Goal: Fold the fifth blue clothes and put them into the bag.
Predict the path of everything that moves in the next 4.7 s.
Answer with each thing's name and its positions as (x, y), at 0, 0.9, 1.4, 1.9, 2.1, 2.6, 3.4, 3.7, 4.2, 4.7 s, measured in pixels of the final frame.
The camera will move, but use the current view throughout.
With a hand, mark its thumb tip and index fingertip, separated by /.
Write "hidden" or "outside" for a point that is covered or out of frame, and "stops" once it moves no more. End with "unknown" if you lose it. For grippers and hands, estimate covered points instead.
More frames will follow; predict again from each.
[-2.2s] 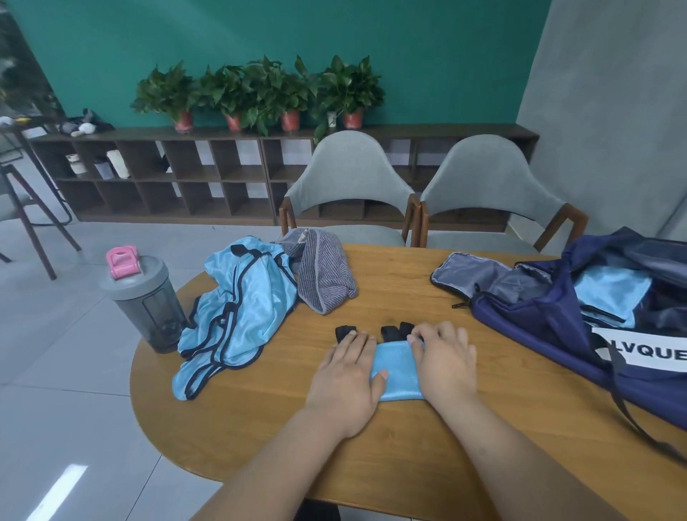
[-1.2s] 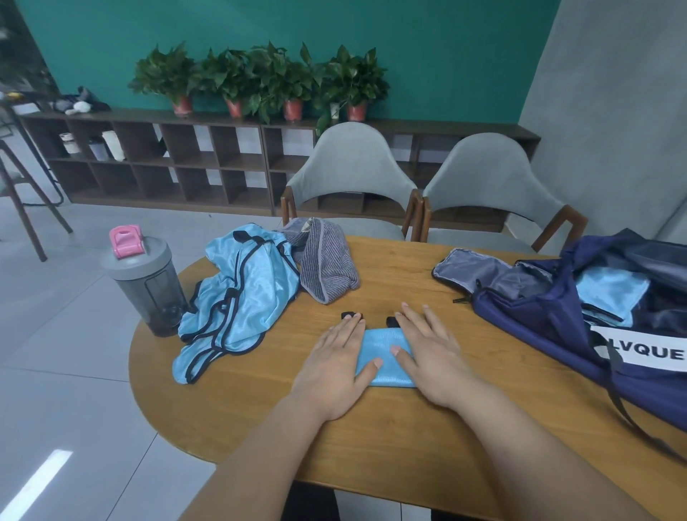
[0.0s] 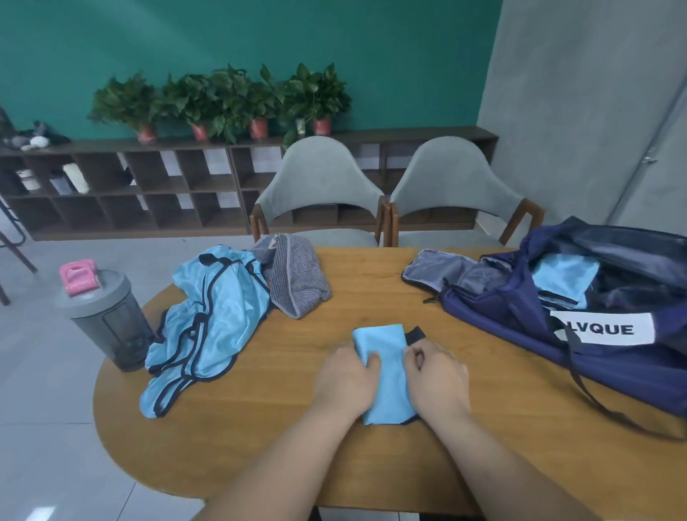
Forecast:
folded light blue sports vest: (386, 374) (514, 337) (668, 287) (634, 292) (626, 298) (623, 298) (614, 306) (625, 299) (625, 302) (626, 309)
left hand: (377, 352)/(362, 360) (497, 299)/(493, 296) (622, 275)/(629, 278) (654, 349)/(674, 348) (653, 354)/(677, 352) (588, 290)/(586, 276) (579, 301)/(567, 285) (572, 303)/(587, 266) (617, 319)/(618, 311) (617, 338)/(625, 321)
right hand: (411, 349)/(410, 363) (549, 319)/(558, 276) outside (669, 283)/(660, 267) (654, 287)/(653, 265) (651, 284)/(650, 266) (609, 323)/(607, 301) (611, 317)/(622, 296) outside/(684, 346) (631, 316)/(631, 281)

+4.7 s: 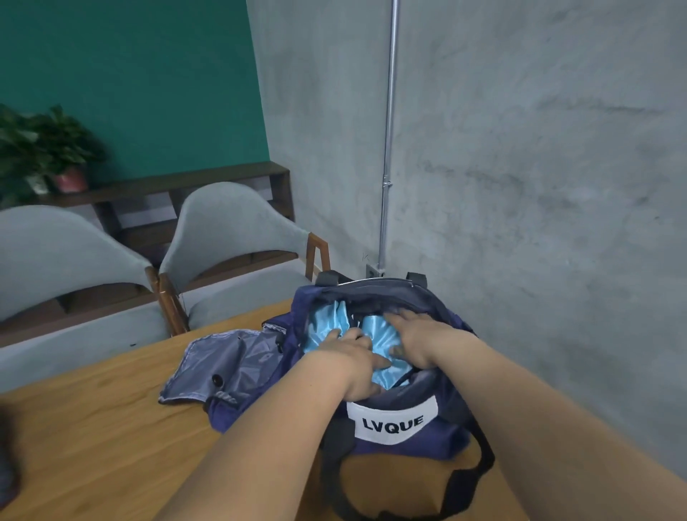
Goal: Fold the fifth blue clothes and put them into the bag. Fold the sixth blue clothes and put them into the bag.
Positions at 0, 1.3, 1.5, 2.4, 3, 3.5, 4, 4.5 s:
left hand: (383, 387)/(389, 359) (361, 359)/(362, 314) (364, 352)/(359, 308) (191, 445)/(205, 372) outside outside outside outside
right hand: (393, 351)/(387, 312) (366, 363)/(379, 329) (369, 358)/(381, 324) (236, 407)/(233, 352) outside outside outside outside

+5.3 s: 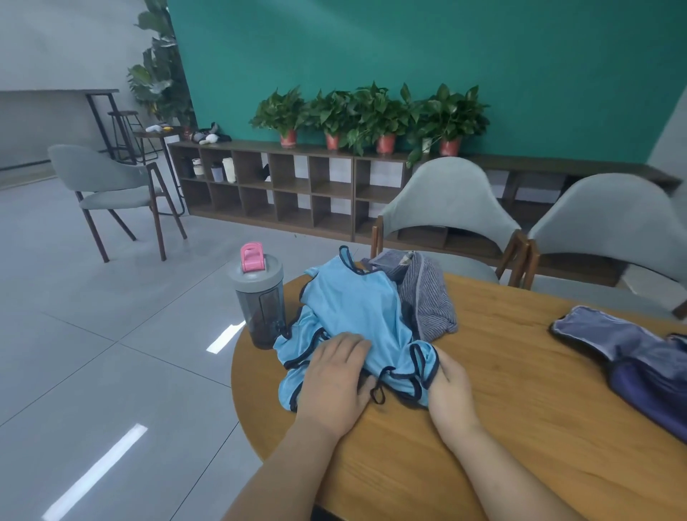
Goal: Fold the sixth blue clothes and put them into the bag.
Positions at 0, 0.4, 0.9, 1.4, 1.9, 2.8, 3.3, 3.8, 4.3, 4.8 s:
light blue sports vest with black trim: (367, 328) (397, 357) (449, 418) (446, 437) (494, 484) (538, 366) (503, 366) (534, 367) (537, 376) (529, 389)
left hand: (373, 377)/(369, 345) (406, 403)/(397, 397) (416, 381)/(414, 359) (377, 385)/(375, 352) (432, 415)/(448, 405) (484, 341)/(459, 298) (436, 351)/(421, 317) (468, 368)/(466, 348) (474, 394)/(479, 360) (474, 388)/(493, 370)
right hand: (420, 356)/(406, 358) (501, 386)/(486, 388) (605, 401)/(580, 418) (457, 404)/(455, 389) (482, 400)/(479, 363) (516, 369)/(528, 341) (476, 398)/(484, 356) (575, 372)/(574, 379) (538, 381)/(532, 365) (506, 418)/(519, 405)

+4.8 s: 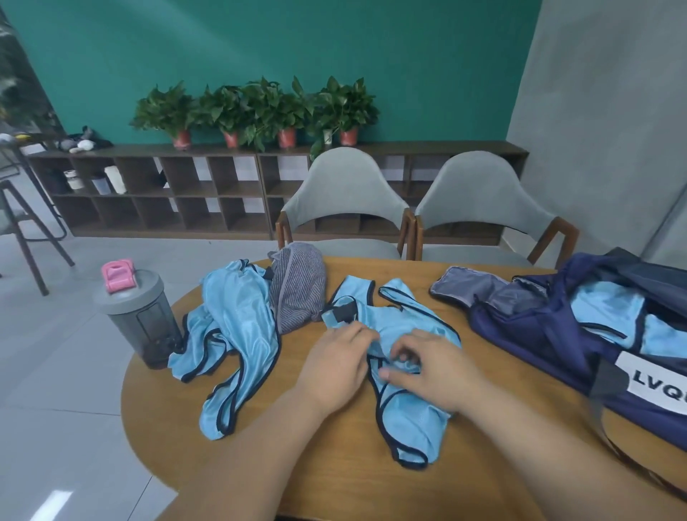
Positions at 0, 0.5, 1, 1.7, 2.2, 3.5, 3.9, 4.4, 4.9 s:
light blue sports vest with black trim: (401, 346) (425, 339) (425, 353) (423, 351) (413, 365) (415, 358) (413, 349) (395, 345) (391, 348)
left hand: (361, 356)/(375, 336) (358, 359)/(373, 338) (395, 316)/(386, 315) (354, 278)/(352, 283) (353, 350)/(352, 342) (346, 361)/(348, 354) (334, 355)/(334, 351) (292, 308)/(292, 307) (277, 314)/(279, 312)
right hand: (381, 375)/(394, 361) (403, 381)/(420, 373) (416, 290)/(412, 292) (393, 317)/(398, 299) (376, 334)/(381, 343) (390, 368)/(380, 355) (396, 368)/(387, 350) (443, 347)/(442, 337) (470, 325)/(470, 319)

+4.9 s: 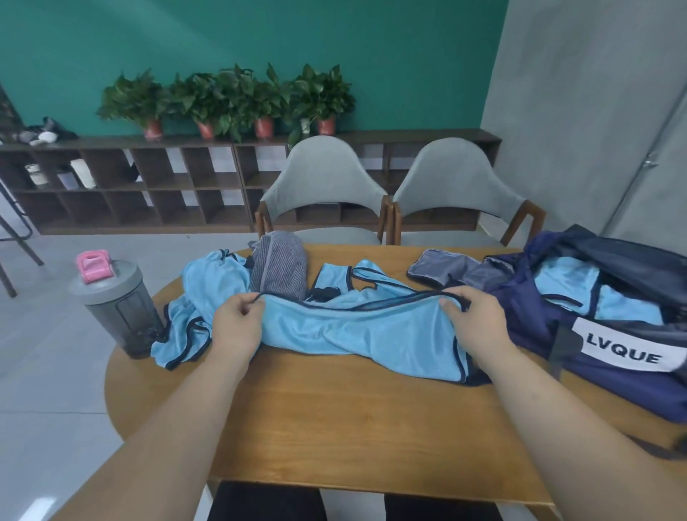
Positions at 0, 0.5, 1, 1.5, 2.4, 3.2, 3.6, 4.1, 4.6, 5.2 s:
light blue sports vest with black trim: (370, 325) (366, 327) (366, 320) (368, 250) (393, 203) (370, 128) (382, 119) (381, 150) (381, 91) (374, 162)
left hand: (259, 299)/(260, 297) (284, 323)/(283, 318) (258, 283)/(259, 286) (239, 170)/(241, 168) (214, 20)/(215, 25) outside outside outside outside (224, 33)/(225, 28)
right hand: (443, 300)/(443, 295) (448, 315)/(443, 310) (457, 284)/(455, 280) (481, 175)/(478, 169) (568, 1)/(567, 2) outside outside outside outside (541, 25)/(544, 20)

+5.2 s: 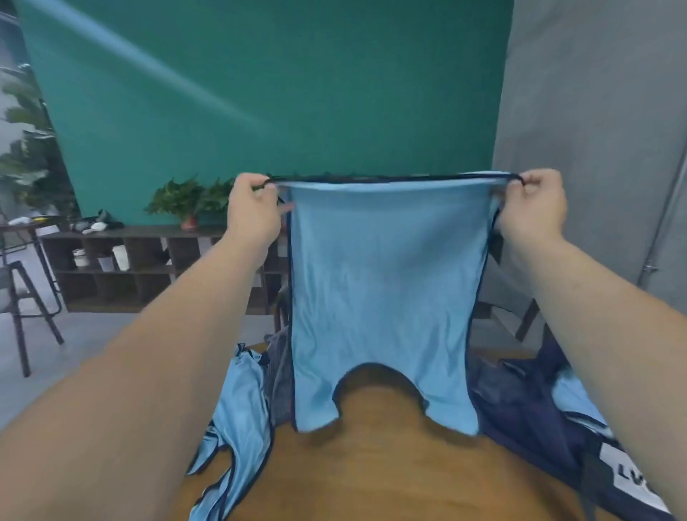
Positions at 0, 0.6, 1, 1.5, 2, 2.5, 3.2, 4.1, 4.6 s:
light blue sports vest with black trim: (384, 285) (377, 360) (378, 402) (375, 409) (379, 407) (377, 432) (384, 403) (377, 412) (380, 461)
left hand: (267, 190)/(268, 186) (280, 379)/(282, 372) (282, 452)/(282, 445) (283, 466)/(291, 457) (279, 463)/(278, 460) (271, 484)/(268, 488) (309, 466)/(301, 465) (289, 443)/(274, 458) (276, 502)/(261, 514)
right hand: (517, 185)/(518, 182) (483, 389)/(487, 388) (482, 471)/(486, 463) (478, 473)/(471, 454) (484, 463)/(481, 463) (498, 492)/(494, 488) (468, 434)/(462, 435) (491, 439)/(486, 443) (507, 498)/(500, 497)

